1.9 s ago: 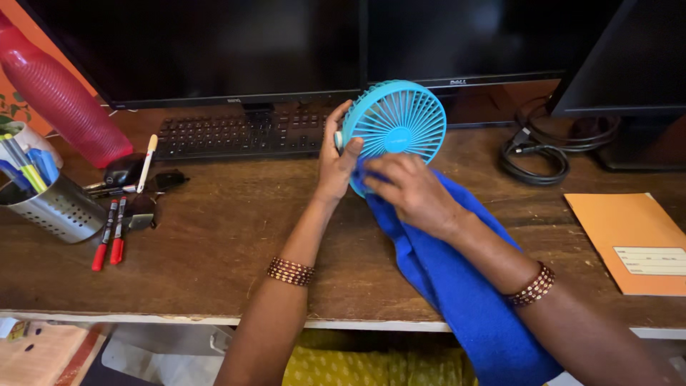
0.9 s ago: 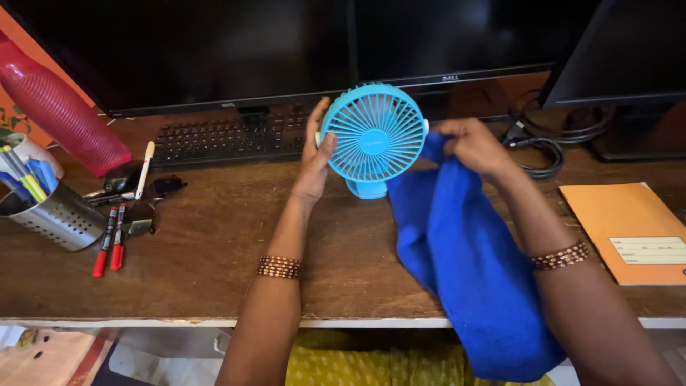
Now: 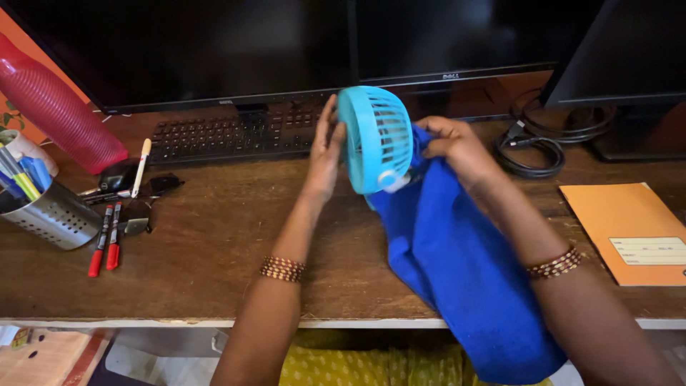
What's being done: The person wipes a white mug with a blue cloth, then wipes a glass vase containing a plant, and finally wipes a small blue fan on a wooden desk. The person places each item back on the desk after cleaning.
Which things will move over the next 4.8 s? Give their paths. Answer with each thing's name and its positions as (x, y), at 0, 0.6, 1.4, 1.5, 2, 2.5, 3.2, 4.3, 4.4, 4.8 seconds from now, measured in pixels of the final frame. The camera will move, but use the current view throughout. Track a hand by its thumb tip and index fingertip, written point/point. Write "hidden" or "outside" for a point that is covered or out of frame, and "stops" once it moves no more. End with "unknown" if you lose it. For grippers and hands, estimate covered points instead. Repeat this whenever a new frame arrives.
small turquoise fan: (375, 142) (384, 146) (378, 146) (376, 148) (375, 149) (381, 149) (396, 156) (397, 148) stops
blue cloth: (469, 263) (474, 277) (463, 258) (456, 256) (457, 256) (462, 261) (459, 260) (461, 262) (457, 262) (452, 256)
left hand: (341, 124)/(333, 98) (400, 161)/(358, 90) (356, 159)/(362, 96) (354, 161)/(363, 97) (354, 164)/(365, 101) (351, 164)/(364, 104) (364, 160)/(376, 126) (349, 151)/(353, 119) (358, 151)/(346, 119) (336, 141)/(359, 139)
right hand: (428, 152)/(410, 133) (409, 153)/(393, 138) (442, 115)/(423, 84) (417, 115)/(395, 90) (419, 140)/(392, 132) (446, 145)/(427, 147) (428, 119)/(420, 101) (406, 156)/(424, 88) (405, 153)/(427, 87) (397, 147)/(426, 91)

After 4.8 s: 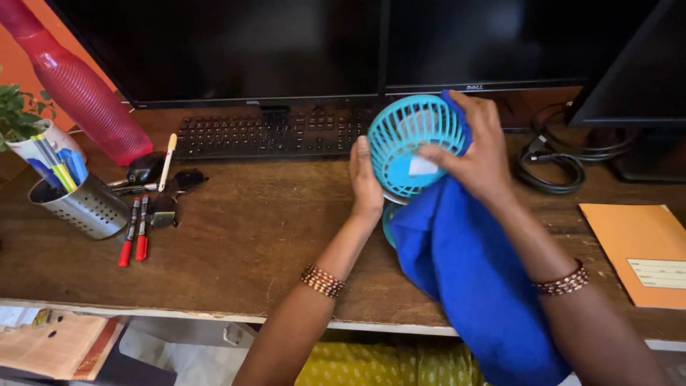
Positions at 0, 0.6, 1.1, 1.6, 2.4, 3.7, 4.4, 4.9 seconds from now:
small turquoise fan: (416, 150) (404, 153) (394, 151) (396, 154) (392, 152) (427, 164) (412, 149) (391, 148)
blue cloth: (472, 263) (476, 258) (462, 276) (470, 274) (464, 272) (486, 269) (468, 287) (466, 293)
left hand: (359, 141)/(380, 139) (342, 132)/(369, 132) (336, 135)/(366, 130) (342, 133)/(370, 137) (334, 133)/(359, 128) (366, 134)/(388, 142) (354, 129)/(375, 132) (348, 121)/(356, 127)
right hand: (422, 151)/(454, 96) (473, 110)/(471, 105) (432, 162)/(423, 132) (435, 143)/(432, 116) (432, 136)/(438, 107) (477, 117)/(468, 94) (387, 207)/(370, 186) (391, 202)/(371, 189)

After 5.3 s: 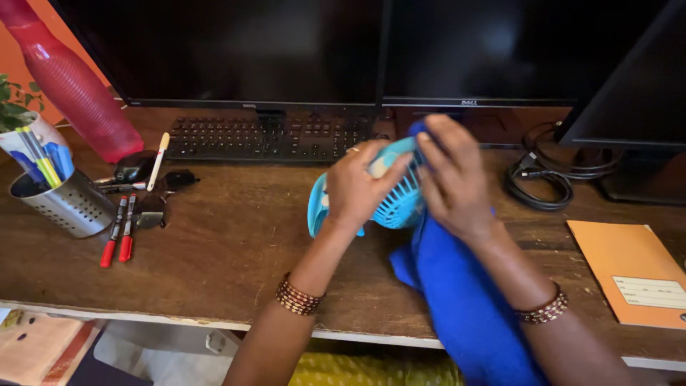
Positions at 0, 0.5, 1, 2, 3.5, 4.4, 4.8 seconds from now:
small turquoise fan: (391, 189) (387, 194) (382, 190) (382, 186) (387, 204) stops
blue cloth: (466, 295) (466, 293) (469, 292) (465, 288) (450, 291) (451, 293) (465, 291)
left hand: (407, 157)/(390, 142) (406, 158)/(387, 141) (395, 152)/(367, 162) (377, 151)/(375, 137) (376, 145)/(383, 161) (387, 149)/(390, 156) (390, 151)/(391, 154)
right hand: (431, 168)/(423, 138) (418, 171)/(412, 139) (397, 201)/(404, 138) (434, 178)/(398, 147) (372, 224)/(367, 203) (386, 235)/(365, 220) (432, 185)/(415, 178)

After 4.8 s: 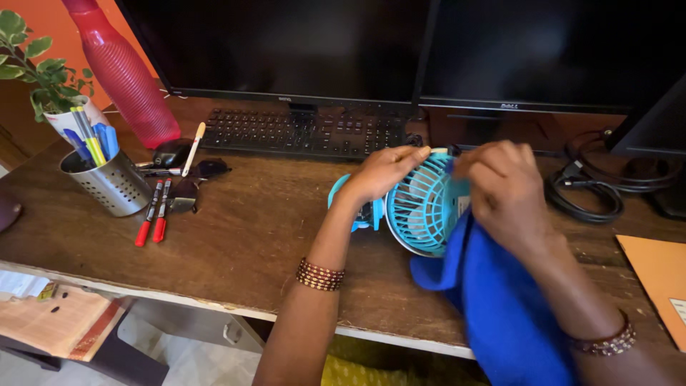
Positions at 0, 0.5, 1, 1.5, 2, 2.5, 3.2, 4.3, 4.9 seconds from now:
small turquoise fan: (420, 204) (418, 198) (418, 191) (414, 206) (411, 201) (413, 196) (414, 206) (427, 179) (435, 189)
blue cloth: (502, 300) (488, 305) (491, 309) (496, 302) (490, 308) (490, 305) (500, 295) (497, 307) (499, 300)
left hand: (426, 152)/(425, 156) (424, 151)/(419, 158) (416, 148)/(412, 163) (413, 149)/(408, 165) (412, 149)/(409, 167) (414, 147)/(411, 162) (412, 150)/(409, 160) (419, 145)/(415, 150) (426, 162)/(422, 153)
right hand: (471, 189)/(453, 181) (423, 236)/(414, 233) (411, 241)/(400, 233) (457, 196)/(442, 192) (425, 238)/(418, 241) (416, 226)/(403, 214) (463, 181)/(449, 166) (427, 201)/(423, 189) (485, 150)/(478, 146)

